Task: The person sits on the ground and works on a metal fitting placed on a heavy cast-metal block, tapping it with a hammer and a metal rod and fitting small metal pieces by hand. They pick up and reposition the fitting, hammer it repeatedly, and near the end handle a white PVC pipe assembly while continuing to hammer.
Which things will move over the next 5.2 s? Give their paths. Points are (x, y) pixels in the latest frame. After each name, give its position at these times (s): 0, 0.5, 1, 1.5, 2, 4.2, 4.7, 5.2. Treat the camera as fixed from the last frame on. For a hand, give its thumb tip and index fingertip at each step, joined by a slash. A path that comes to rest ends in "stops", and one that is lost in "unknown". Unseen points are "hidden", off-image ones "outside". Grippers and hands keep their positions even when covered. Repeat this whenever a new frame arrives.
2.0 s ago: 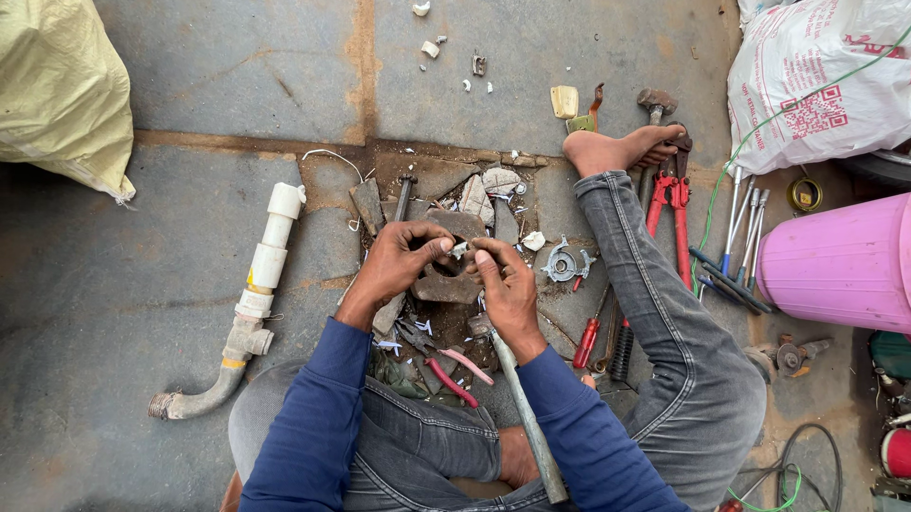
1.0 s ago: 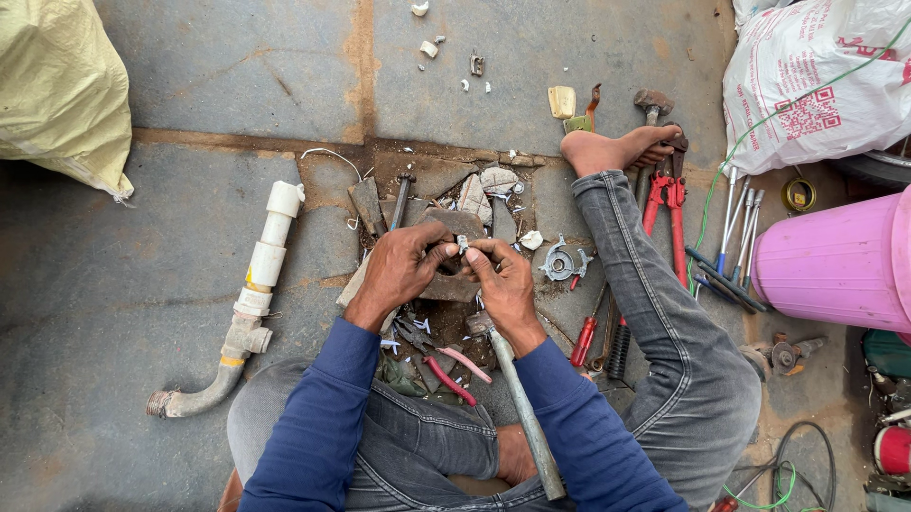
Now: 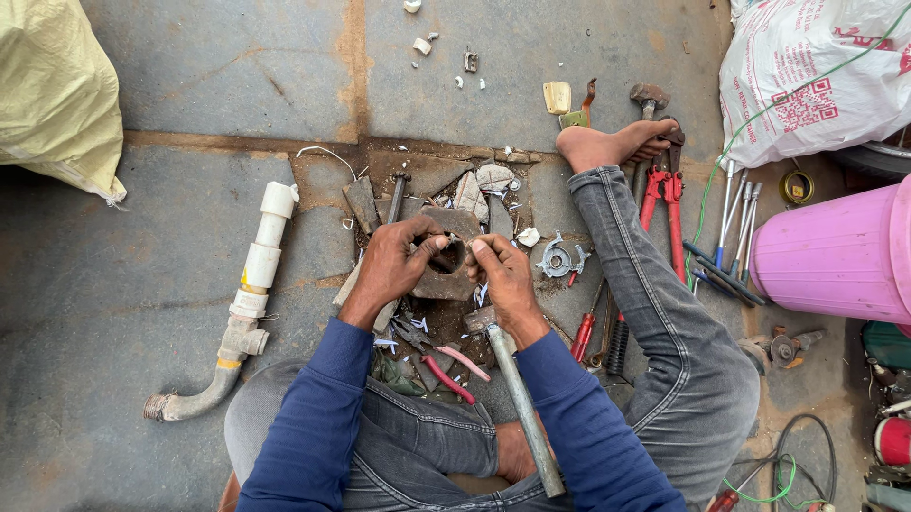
tiny metal terminal piece: (451, 239) (439, 242) (441, 242) (462, 249) (475, 250) hidden hidden hidden
left hand: (446, 239)/(440, 235) (431, 242)/(426, 236) (432, 242)/(427, 234) (450, 245)/(442, 253) (440, 234)/(428, 250) unknown
right hand: (475, 247)/(467, 253) (484, 257)/(482, 252) (486, 214)/(486, 203) (454, 260)/(449, 250) (466, 258)/(464, 243) (809, 492)/(827, 491) (569, 287)/(568, 270) (511, 332)/(510, 306)

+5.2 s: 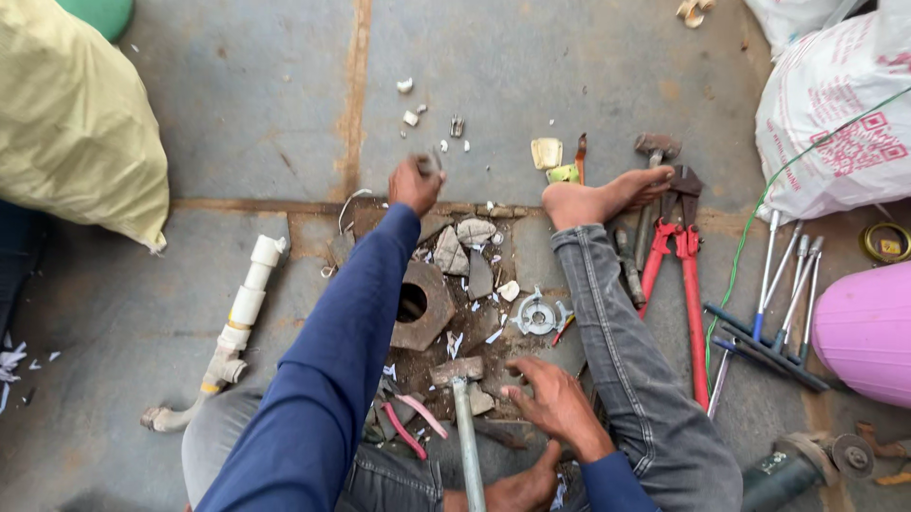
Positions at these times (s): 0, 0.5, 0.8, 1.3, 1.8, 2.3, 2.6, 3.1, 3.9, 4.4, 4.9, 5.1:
steel-handled hammer: (467, 434) (467, 434) (467, 434) (467, 434) (467, 434) (467, 434) (471, 451) (406, 354) (422, 365) (460, 420) (429, 389) (392, 357)
round silver metal fitting: (538, 316) (538, 316) (538, 316) (544, 314) (420, 292) (415, 287) (419, 285) (421, 285) (401, 253) (380, 260) (355, 283) (268, 293)
left hand: (444, 174)/(429, 162) (313, 270)/(320, 263) (316, 261)/(315, 265) (356, 249)/(352, 248) (427, 329)/(411, 270) (420, 315)/(410, 267) (418, 311)/(412, 261) (362, 258)/(370, 236) (433, 279)/(410, 224) (446, 289)/(424, 242) (444, 312)/(412, 259) (398, 258)/(385, 228)
right hand: (506, 392)/(509, 363) (518, 382)/(523, 357) (549, 368)/(560, 349) (541, 329)/(552, 321) (471, 304)/(463, 304) (506, 420)/(530, 407) (488, 453)/(497, 457) (470, 378)/(473, 365) (496, 384)/(492, 391) (522, 432)/(519, 441) (491, 406)/(490, 403) (480, 387)/(478, 379)

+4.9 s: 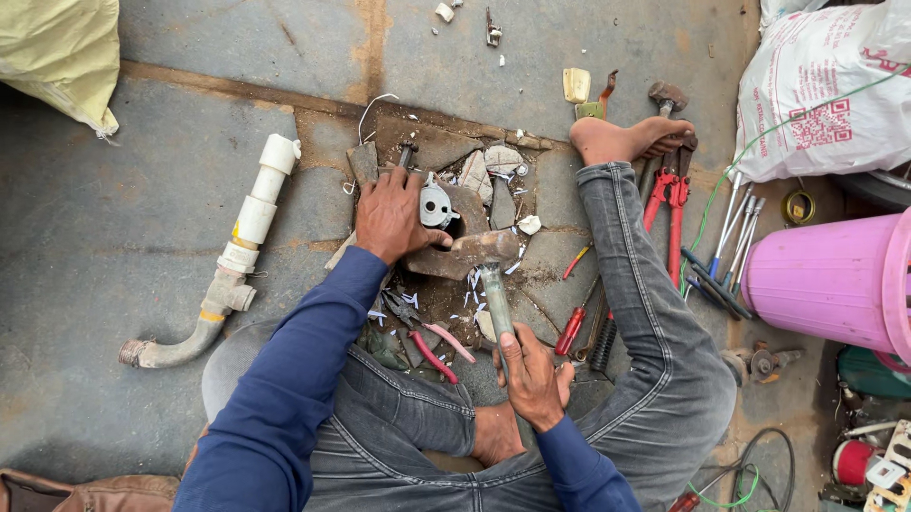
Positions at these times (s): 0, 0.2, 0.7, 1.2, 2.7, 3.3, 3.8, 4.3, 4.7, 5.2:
steel-handled hammer: (501, 321) (514, 291) (463, 263) (492, 281) (464, 324) (493, 352) (515, 278) (474, 242) (488, 247) (525, 292)
round silver metal fitting: (433, 206) (411, 216) (411, 216) (408, 222) (383, 170) (438, 191) (434, 201) stops
left hand: (447, 239)/(414, 178) (421, 177)/(395, 139) (344, 128)/(364, 121) (409, 248)/(401, 188) (387, 162)/(378, 130) (441, 220)/(427, 165) (401, 146)/(391, 123) (358, 126)/(379, 123) (341, 122)/(373, 122) (367, 138)/(382, 128)
right hand: (506, 333)/(495, 330) (522, 318)/(507, 310) (474, 277)/(477, 274) (509, 297)/(501, 290) (486, 337)/(482, 302) (501, 365)/(501, 331) (523, 306)/(530, 267) (488, 268)/(488, 231) (496, 269)/(500, 231) (533, 297)/(526, 274)

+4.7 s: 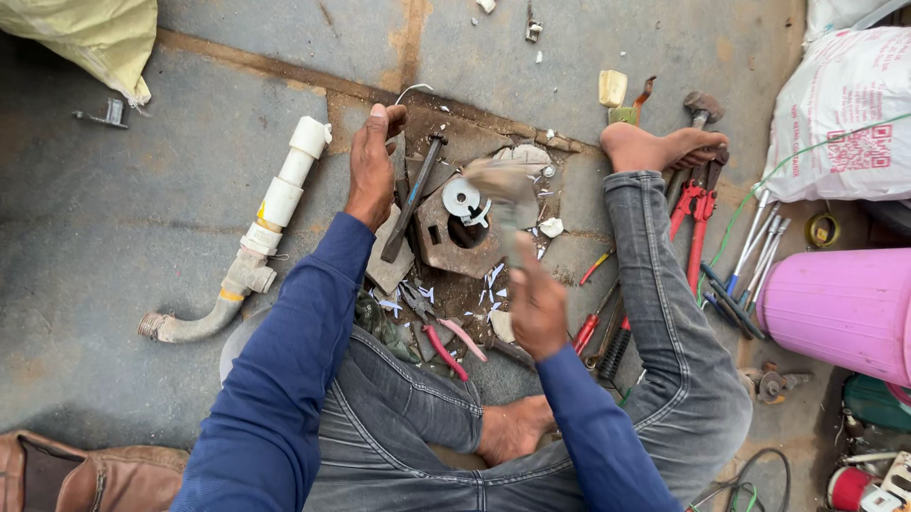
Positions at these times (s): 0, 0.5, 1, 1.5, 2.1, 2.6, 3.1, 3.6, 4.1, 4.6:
steel-handled hammer: (517, 249) (546, 296) (532, 355) (517, 351) stops
curved silver metal fragment: hidden (463, 301) (463, 301) (466, 301) (458, 292) (519, 307) (547, 304) (657, 356) outside outside
small grey metal bracket: (105, 115) (105, 115) (105, 115) (105, 115) (197, 184) (513, 350) (546, 355) (658, 421) hidden hidden
left hand: (373, 107)/(403, 109) (397, 126)/(412, 116) (380, 132)/(387, 108) (213, 123)/(195, 94) (196, 188)/(202, 181) (482, 336)/(488, 334) (505, 326)/(510, 324) (578, 389)/(577, 362) (392, 334)/(382, 319) (384, 348)/(372, 337)
right hand: (517, 270)/(526, 232) (552, 300)/(545, 276) (523, 345)/(526, 343) (464, 318)/(477, 290) (499, 312)/(493, 302) (536, 361)/(551, 308) (555, 373)/(557, 352) (642, 427)/(659, 415) outside outside

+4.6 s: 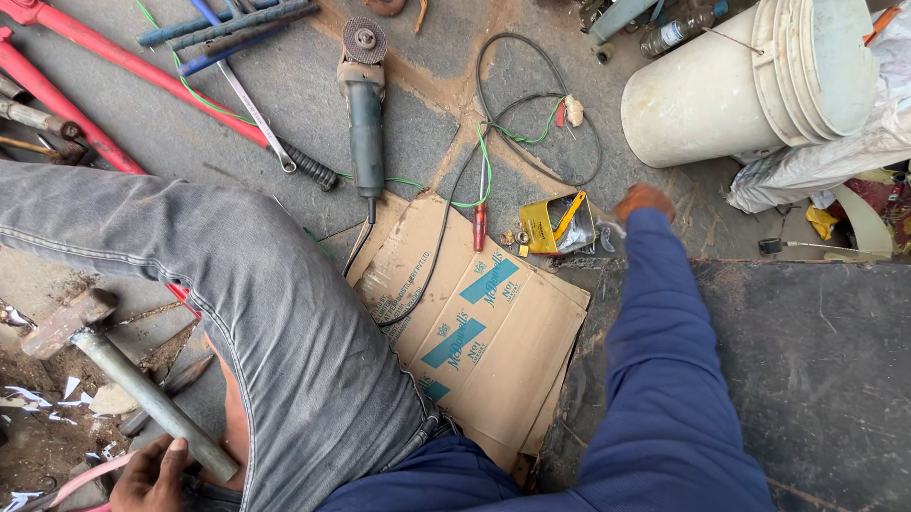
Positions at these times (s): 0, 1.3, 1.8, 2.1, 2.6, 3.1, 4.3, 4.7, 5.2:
steel-handled hammer: (138, 387) (151, 308) outside outside outside outside outside (107, 367) (217, 344)
left hand: (177, 438)/(169, 439) outside outside outside outside outside outside outside outside
right hand: (619, 207)/(632, 200) (115, 293)/(133, 300) outside outside outside outside outside (136, 329)/(125, 284) (222, 319)/(220, 287)

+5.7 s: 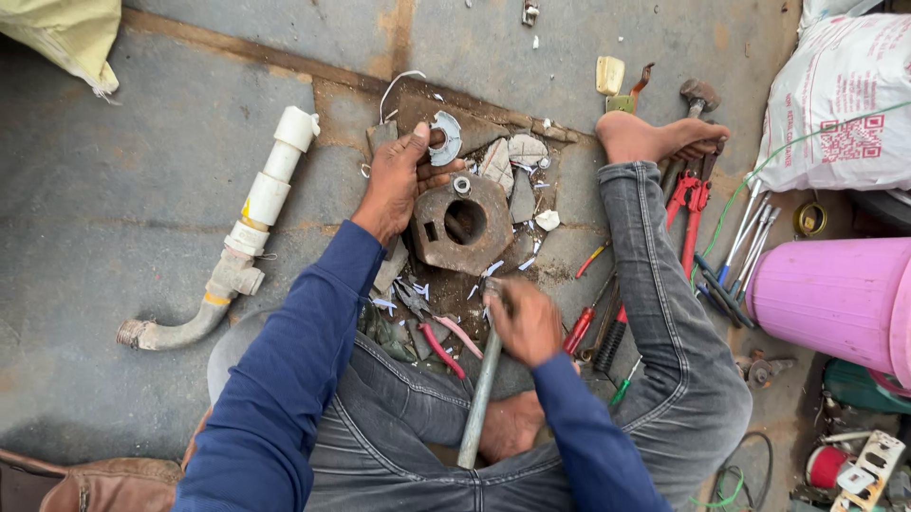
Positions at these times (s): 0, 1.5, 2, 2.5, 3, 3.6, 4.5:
round silver metal fitting: (446, 138) (490, 181) (501, 193) (612, 259) (767, 458) outside hidden
small metal bushing: (461, 185) (492, 180) hidden hidden hidden hidden hidden
left hand: (421, 126)/(444, 140) (474, 177)/(490, 177) (475, 189)/(482, 180) (442, 212)/(445, 183) (640, 391)/(693, 476) (534, 369)/(528, 376) (391, 267)/(395, 251)
right hand: (490, 301)/(505, 298) (500, 196)/(500, 183) (512, 194)/(509, 186) (623, 262)/(611, 244) (773, 473)/(763, 453) outside (767, 438)/(776, 428)

